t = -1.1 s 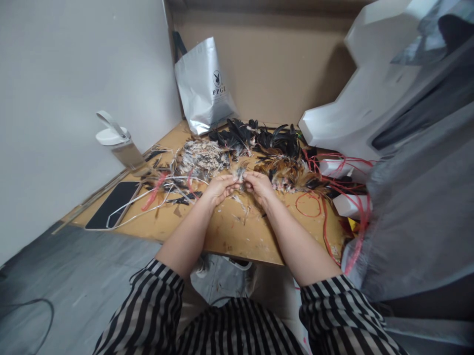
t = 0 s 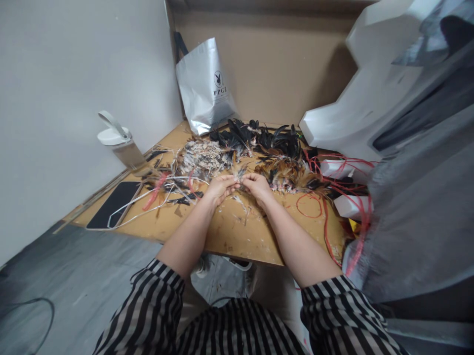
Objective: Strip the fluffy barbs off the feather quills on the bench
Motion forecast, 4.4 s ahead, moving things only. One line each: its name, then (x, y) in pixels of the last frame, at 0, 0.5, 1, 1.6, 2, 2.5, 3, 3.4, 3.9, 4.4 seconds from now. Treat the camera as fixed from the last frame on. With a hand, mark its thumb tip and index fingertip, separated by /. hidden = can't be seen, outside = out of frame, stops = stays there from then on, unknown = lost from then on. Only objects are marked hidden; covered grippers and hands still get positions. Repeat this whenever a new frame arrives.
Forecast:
right hand: (240, 179)/(241, 180) (242, 179)/(244, 180) (242, 177)/(244, 179) (241, 178)/(243, 181) (242, 176)/(245, 180) (240, 178)/(242, 178) (239, 183)/(237, 175) (244, 179)/(243, 173) (244, 187)/(247, 189) (249, 179)/(249, 180)

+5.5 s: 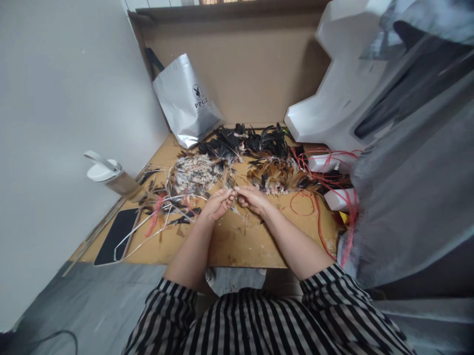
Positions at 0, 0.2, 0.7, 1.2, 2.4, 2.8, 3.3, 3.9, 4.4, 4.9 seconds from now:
left hand: (232, 193)/(232, 193) (233, 194)/(234, 193) (234, 193)/(233, 193) (236, 194)/(236, 194) (235, 193)/(236, 194) (231, 191)/(231, 192) (224, 187)/(223, 187) (226, 188)/(227, 189) (234, 192)/(234, 193) (234, 193)/(235, 194)
right hand: (236, 188)/(234, 193) (238, 187)/(240, 189) (241, 184)/(244, 188) (239, 185)/(243, 189) (237, 185)/(240, 190) (239, 184)/(240, 187) (247, 189)/(245, 189) (249, 194)/(249, 196) (237, 188)/(237, 189) (235, 189)/(236, 189)

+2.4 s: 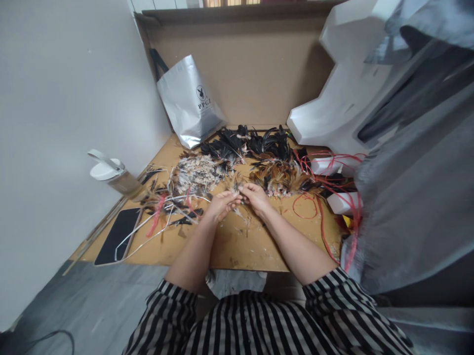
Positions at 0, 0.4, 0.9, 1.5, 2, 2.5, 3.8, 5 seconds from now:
small bunch of brown feathers: (233, 184) (231, 181) (224, 179) (226, 179) (233, 182) stops
left hand: (237, 195)/(239, 195) (234, 192)/(234, 193) (226, 188)/(226, 188) (229, 189)/(229, 191) (236, 194)/(237, 194) stops
right hand: (240, 187)/(242, 192) (242, 185)/(242, 189) (249, 191)/(248, 191) (251, 195)/(251, 198) (240, 189)/(240, 191) (238, 190)/(238, 191) (242, 188)/(241, 190) (240, 189)/(242, 193)

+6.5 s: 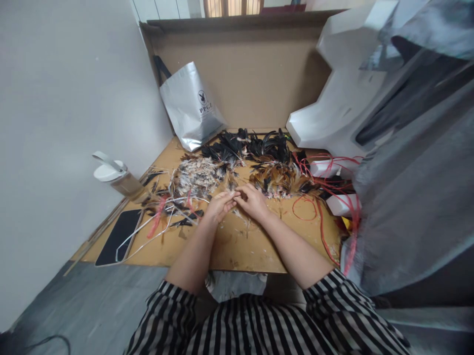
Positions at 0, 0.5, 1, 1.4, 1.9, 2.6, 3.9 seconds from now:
left hand: (235, 194)/(235, 193) (236, 195)/(238, 195) (228, 190)/(228, 191) (226, 189)/(226, 189) (229, 191)/(228, 191) (235, 194)/(236, 194) (237, 198)/(236, 199)
right hand: (236, 196)/(236, 191) (236, 196)/(237, 195) (241, 195)/(241, 195) (245, 200)/(244, 201) (242, 197)/(242, 196) stops

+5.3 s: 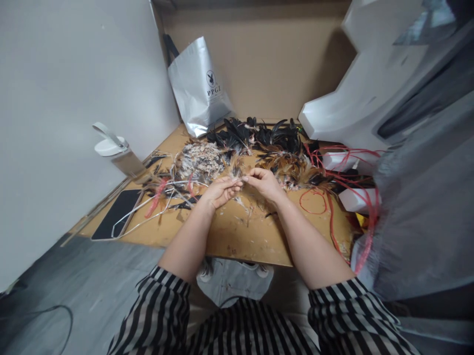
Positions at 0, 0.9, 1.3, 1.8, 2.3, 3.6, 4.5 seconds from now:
small bunch of brown feathers: (236, 169) (232, 165) (230, 164) (226, 163) (231, 164) (233, 167) (238, 168)
brown feather: hidden hidden (239, 197) (241, 179) (239, 178) (239, 181) (243, 173)
left hand: (237, 182)/(239, 181) (235, 176)/(234, 178) (233, 175)/(232, 178) (227, 172)/(227, 172) (231, 176)/(232, 175) (236, 177)/(237, 178) (240, 182)/(241, 180)
right hand: (244, 178)/(246, 181) (242, 187)/(244, 190) (243, 203)/(244, 206) (247, 178)/(249, 180) (244, 179)/(244, 180) (240, 186)/(241, 187) (245, 174)/(245, 177)

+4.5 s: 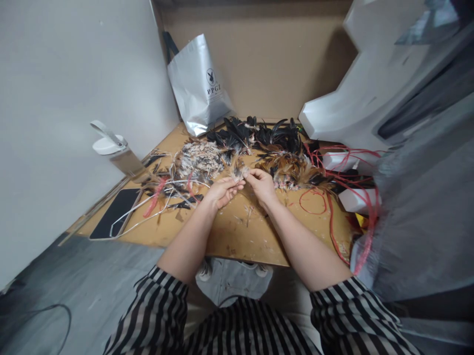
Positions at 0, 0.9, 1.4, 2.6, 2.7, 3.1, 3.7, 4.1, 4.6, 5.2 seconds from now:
small bunch of brown feathers: (238, 168) (240, 171) (234, 166) (223, 163) (222, 163) (228, 167) (232, 165) (230, 165) (225, 163) (229, 166)
slim brown feather: hidden hidden hidden hidden hidden hidden hidden hidden (242, 200) (239, 181)
left hand: (240, 182)/(241, 180) (244, 182)/(243, 185) (236, 179)/(238, 177) (224, 171)/(224, 171) (225, 171)/(223, 173) (234, 176)/(233, 176) (237, 178)/(233, 181) (236, 176)/(232, 180) (231, 172)/(229, 175) (232, 173)/(232, 174)
right hand: (245, 174)/(245, 177) (243, 176)/(247, 180) (238, 183)/(239, 176) (245, 184)/(248, 187) (241, 184)/(246, 188) (241, 181)/(238, 178) (249, 187)/(248, 191) (246, 179)/(243, 173) (242, 209)/(244, 205) (244, 182)/(245, 183)

